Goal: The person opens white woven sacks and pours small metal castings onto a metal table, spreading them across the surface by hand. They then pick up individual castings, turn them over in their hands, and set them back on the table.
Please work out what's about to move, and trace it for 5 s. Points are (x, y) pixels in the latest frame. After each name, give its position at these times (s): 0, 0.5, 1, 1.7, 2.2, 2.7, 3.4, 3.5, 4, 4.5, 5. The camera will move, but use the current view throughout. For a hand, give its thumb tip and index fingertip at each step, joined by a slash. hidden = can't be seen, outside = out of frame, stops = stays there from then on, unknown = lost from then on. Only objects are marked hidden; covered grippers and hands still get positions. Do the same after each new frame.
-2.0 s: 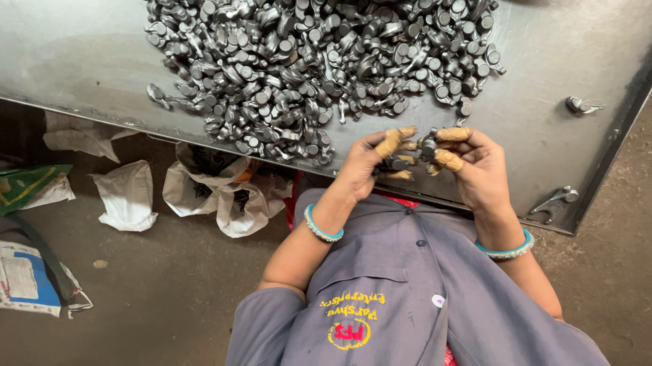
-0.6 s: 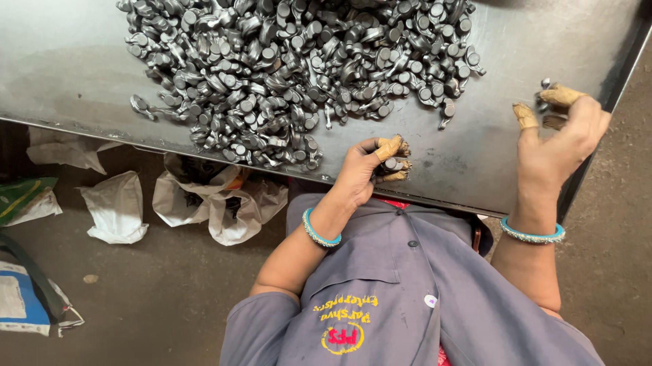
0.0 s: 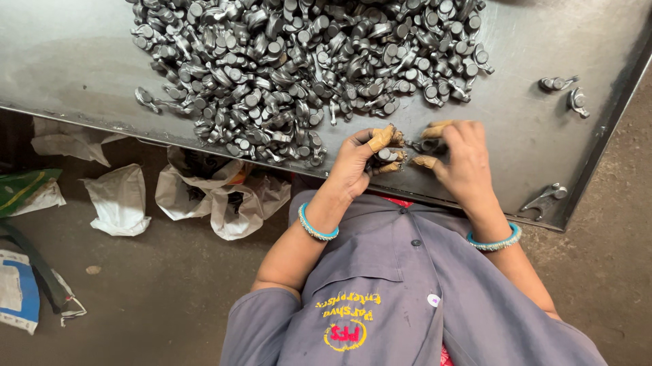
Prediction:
handful of metal castings: (385, 156) (383, 160) (390, 161) (395, 164) (396, 166) (394, 167) (376, 160) (374, 158) (372, 158) (399, 170) (388, 165)
small metal casting: (428, 146) (464, 146) (457, 145) hidden hidden hidden hidden hidden hidden hidden hidden
small metal casting: (459, 94) (459, 94) (459, 94) (462, 113) (451, 132) (550, 109) (561, 100) stops
small metal casting: hidden hidden hidden hidden hidden hidden (426, 144) (412, 152) (425, 147) (413, 165) hidden
left hand: (384, 133)/(391, 135) (382, 137)/(389, 137) (389, 135)/(406, 139) (388, 132)/(414, 142) (391, 136)/(412, 146) (389, 140)/(410, 147) (366, 132)/(389, 139) (360, 131)/(384, 136) (362, 134)/(383, 135) (390, 140)/(414, 149) (375, 132)/(402, 146)
right hand: (424, 155)/(435, 135) (479, 144)/(460, 136) (462, 139)/(446, 138) (458, 121)/(471, 111) (453, 140)/(469, 130) (518, 107)/(532, 96) (425, 157)/(419, 131) (421, 160)/(409, 137) (434, 151)/(442, 134) (435, 155)/(443, 143) (425, 143)/(438, 132)

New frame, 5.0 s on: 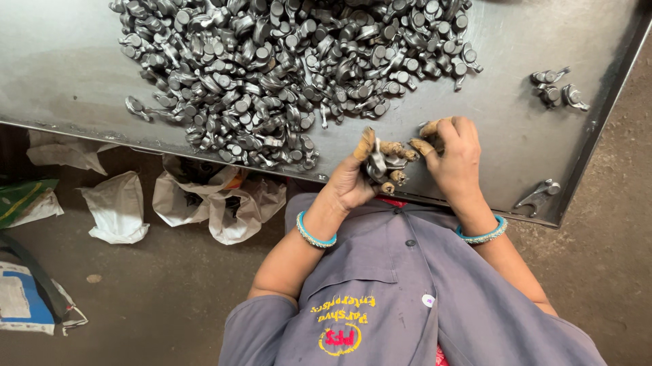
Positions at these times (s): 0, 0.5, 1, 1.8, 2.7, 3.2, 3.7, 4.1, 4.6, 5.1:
small metal casting: (432, 132) (445, 148) (433, 152) hidden hidden hidden hidden hidden hidden hidden
small metal casting: hidden hidden hidden (430, 85) (415, 148) (421, 150) (529, 111) stops
small metal casting: hidden hidden hidden hidden (441, 70) (441, 70) (449, 69) (435, 110) (445, 136) (354, 152)
left hand: (367, 134)/(395, 147) (365, 131)/(397, 141) (390, 147)/(406, 143) outside (391, 143)/(396, 138) (406, 148)/(406, 133) (361, 128)/(333, 76) (374, 140)/(359, 104) (405, 141)/(397, 120) (379, 146)/(378, 139)
right hand: (418, 143)/(430, 132) (453, 150)/(466, 132) (445, 153)/(448, 135) (426, 97)/(429, 77) (433, 154)/(445, 136) (433, 157)/(435, 140) (445, 92)/(449, 64) (437, 118)/(452, 105) (456, 141)/(446, 126) (422, 129)/(404, 108)

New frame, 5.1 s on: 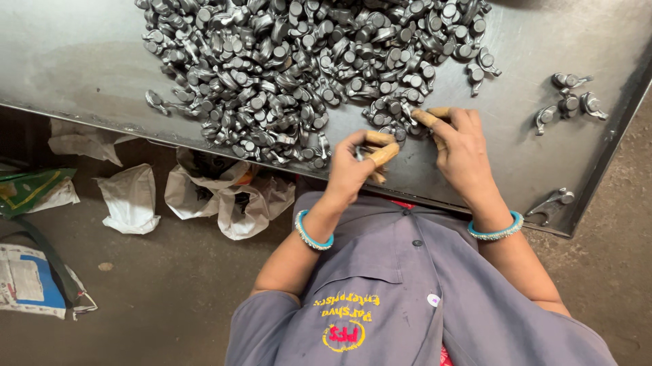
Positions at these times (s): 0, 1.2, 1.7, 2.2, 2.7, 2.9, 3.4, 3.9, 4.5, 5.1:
small metal casting: (365, 154) (380, 148) (372, 150) hidden hidden hidden hidden hidden hidden hidden
small metal casting: (424, 126) (471, 152) (469, 148) (414, 154) hidden hidden hidden hidden hidden hidden
small metal casting: hidden (425, 124) (425, 124) (425, 124) (429, 134) (470, 139) (475, 141) hidden hidden hidden
small metal casting: hidden hidden hidden hidden hidden (414, 137) (414, 137) (414, 138) (447, 141) (459, 138)
left hand: (390, 148)/(389, 141) (411, 156)/(390, 141) (400, 148)/(392, 139) (375, 134)/(392, 136) (377, 138)/(390, 139) (377, 136)/(388, 140) (383, 137)/(396, 141) (384, 138)/(401, 146) (391, 161)/(391, 140) (410, 162)/(411, 145)
right hand: (434, 132)/(417, 111) (485, 156)/(465, 143) (485, 141)/(465, 144) (428, 157)/(419, 143) (435, 147)/(441, 131) (480, 144)/(473, 126) (488, 143)/(469, 132) (420, 149)/(418, 130) (440, 156)/(453, 133) (470, 149)/(475, 133)

